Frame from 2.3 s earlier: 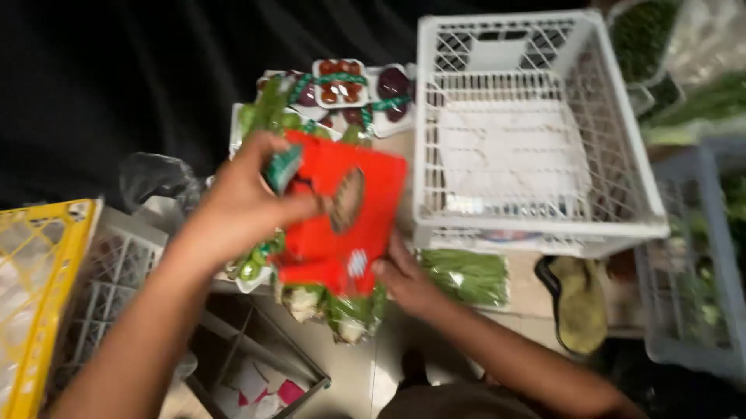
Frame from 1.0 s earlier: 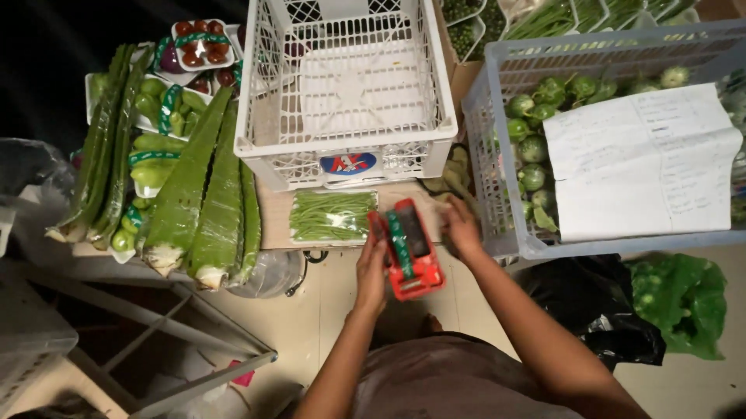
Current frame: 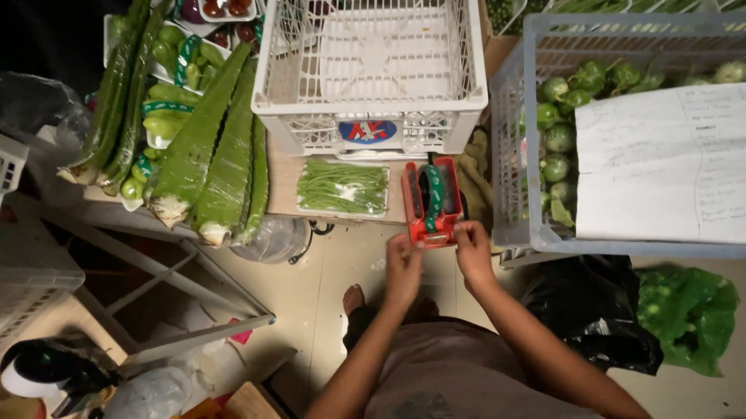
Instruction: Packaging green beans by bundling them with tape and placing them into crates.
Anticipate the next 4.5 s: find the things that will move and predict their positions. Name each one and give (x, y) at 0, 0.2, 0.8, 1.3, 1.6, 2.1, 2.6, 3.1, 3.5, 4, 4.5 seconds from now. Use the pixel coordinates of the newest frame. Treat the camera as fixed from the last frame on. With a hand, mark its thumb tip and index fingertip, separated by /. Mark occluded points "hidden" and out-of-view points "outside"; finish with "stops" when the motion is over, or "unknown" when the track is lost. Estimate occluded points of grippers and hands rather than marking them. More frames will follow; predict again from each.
green printed tape strip: hidden hidden hidden hidden hidden (430, 275) (430, 283) (430, 279) (430, 281) (427, 285) (409, 272)
left hand: (419, 241)/(405, 233) (434, 242)/(411, 228) (422, 237)/(412, 226) (422, 236)/(416, 219) (423, 235)/(417, 218) (419, 232)/(416, 215) (419, 230)/(425, 245) (435, 227)/(439, 241) (433, 229)/(443, 232) (427, 228)/(442, 233) (404, 230)/(411, 222)
right hand: (458, 227)/(455, 229) (453, 227)/(446, 229) (429, 213)/(436, 216) (441, 205)/(439, 209) (439, 225)/(437, 226) (428, 329)/(436, 339) (428, 339)/(439, 349) (430, 331)/(439, 336) (428, 328)/(437, 334) (425, 326)/(433, 332) (417, 320)/(426, 326)

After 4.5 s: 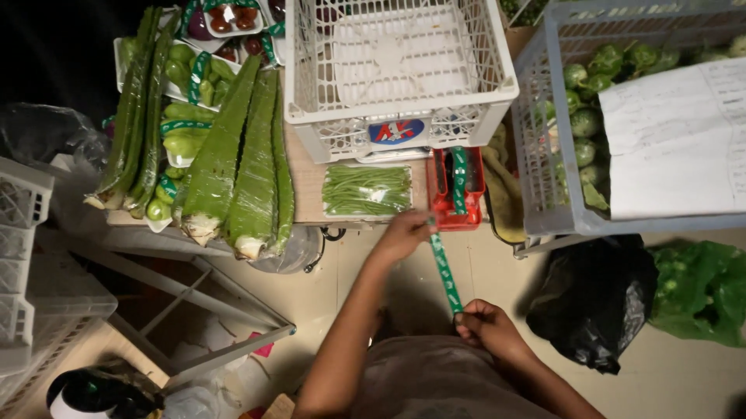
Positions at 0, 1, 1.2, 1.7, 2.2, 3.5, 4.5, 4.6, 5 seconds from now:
tray of green beans: (367, 190) (381, 193) (383, 199) (385, 204) (389, 205) (394, 215) (421, 193) (434, 192) (484, 204)
green printed tape strip: (444, 268) (385, 220) (382, 225) (391, 203) (393, 205) (406, 226) (413, 194) (421, 195) (457, 212)
left hand: (436, 227)/(441, 218) (366, 178)/(363, 180) (363, 182)/(360, 186) (363, 170)/(358, 170) (369, 171)/(371, 173) (410, 184)/(381, 193) (418, 142)/(418, 154) (446, 140)/(447, 152) (554, 157)/(543, 169)
right hand: (457, 315)/(467, 320) (398, 256)/(401, 258) (397, 263)/(398, 265) (416, 228)/(415, 229) (409, 229)/(408, 229) (431, 254)/(427, 253) (455, 212)/(455, 213) (465, 208)/(463, 203) (532, 185)/(528, 174)

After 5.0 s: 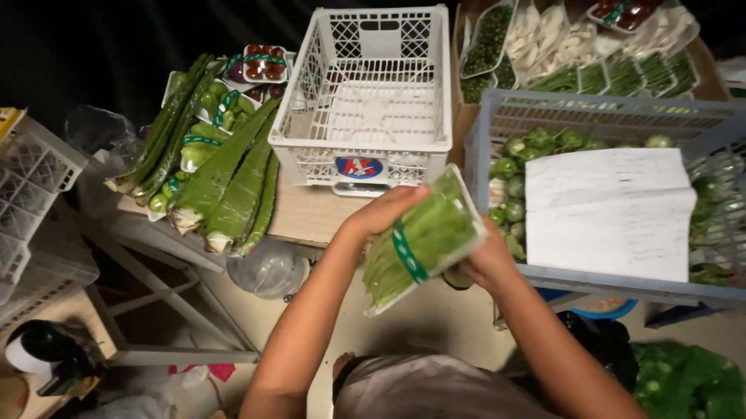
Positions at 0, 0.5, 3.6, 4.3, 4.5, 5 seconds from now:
tray of green beans: (420, 241) (442, 189) (405, 42) stops
tray of green beans: (554, 81) (554, 81) (554, 81) (551, 92) (553, 79) (563, 50)
green printed tape strip: (408, 251) (443, 188) (405, 50) stops
left hand: (440, 192)/(444, 206) (395, 119)/(380, 94) outside (537, 89)/(529, 94) (540, 82)/(534, 86) (530, 66)/(522, 70)
right hand: (441, 221)/(441, 213) (541, 168)/(483, 172) unknown

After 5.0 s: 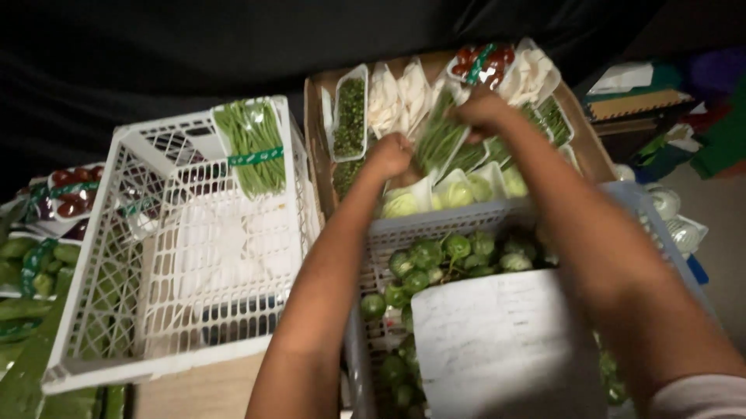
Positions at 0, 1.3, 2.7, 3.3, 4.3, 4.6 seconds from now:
tray of green beans: (439, 130) (147, 361) (272, 331) (230, 319) (239, 264) (233, 275)
olive green cloth: hidden (349, 355) (328, 408) (294, 406) (204, 342) (183, 351)
left hand: (411, 147)/(405, 147) (61, 392)/(123, 352) (184, 356)/(221, 332) (153, 335)/(193, 312) (209, 302)/(213, 275) (199, 289)/(213, 266)
right hand: (445, 117)/(465, 111) (342, 411)/(338, 393) (315, 400)/(318, 403) (306, 395)/(315, 390) (186, 374)/(196, 358) (154, 382)/(169, 325)

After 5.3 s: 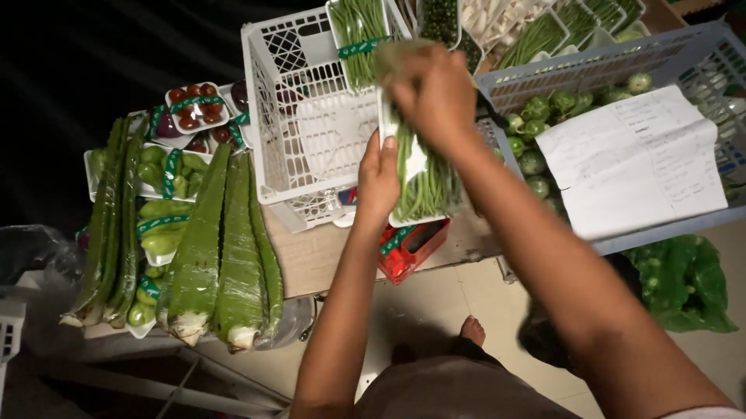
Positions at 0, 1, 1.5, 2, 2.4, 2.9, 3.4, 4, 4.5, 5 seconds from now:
tray of green beans: (420, 169) (359, 81) (363, 88) (409, 152) (406, 131) (377, 100) (431, 133) (392, 113) (386, 220) (391, 273)
olive green cloth: (406, 64) (415, 77) (443, 89) (421, 49) (448, 57) (446, 169) (477, 95) (426, 191) (498, 189) (464, 204)
left hand: (387, 140)/(386, 126) (343, 84)/(329, 82) (327, 91)/(325, 87) (384, 109)/(370, 90) (372, 122)/(359, 112) (337, 101)/(350, 94) (410, 126)/(393, 108) (374, 114)/(334, 111) (362, 209)/(342, 186) (383, 268)/(367, 229)
right hand: (396, 77)/(395, 70) (390, 119)/(393, 84) (418, 130)/(431, 95) (367, 66)/(362, 52) (439, 32)/(436, 33) (469, 124)/(452, 121) (482, 83)/(438, 84) (431, 149)/(421, 144) (484, 214)/(506, 187) (467, 218)/(476, 209)

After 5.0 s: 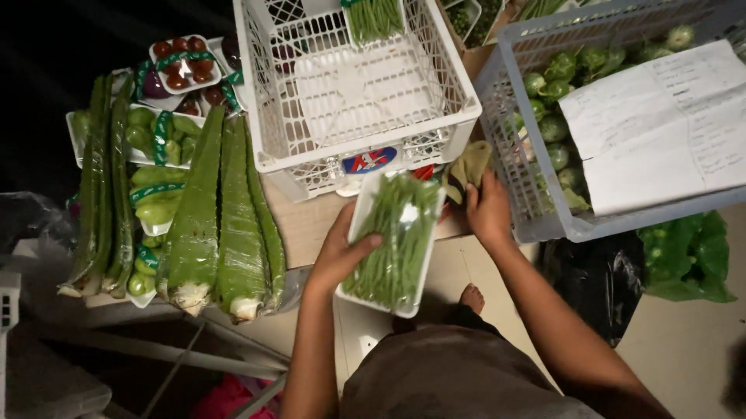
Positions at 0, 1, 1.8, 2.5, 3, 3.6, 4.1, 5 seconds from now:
red tape dispenser: (429, 177) (429, 177) (429, 177) (418, 207) (418, 214) (432, 193) (436, 202) (432, 202)
tray of green beans: (390, 242) (346, 74) (363, 83) stops
green printed tape strip: hidden hidden hidden hidden hidden hidden (444, 266) (460, 294)
left hand: (382, 237)/(365, 195) (339, 70)/(292, 66) (355, 76)/(336, 77) (388, 241)/(386, 208) (418, 258)/(397, 237) (438, 240)/(429, 234) (431, 242)/(430, 238) (440, 238)/(445, 242)
right hand: (470, 185)/(481, 175) (433, 216)/(432, 193) (445, 218)/(437, 217) (465, 203)/(473, 210) (464, 190)/(481, 180) (436, 226)/(441, 231) (456, 311)/(446, 318) (477, 352)/(485, 370)

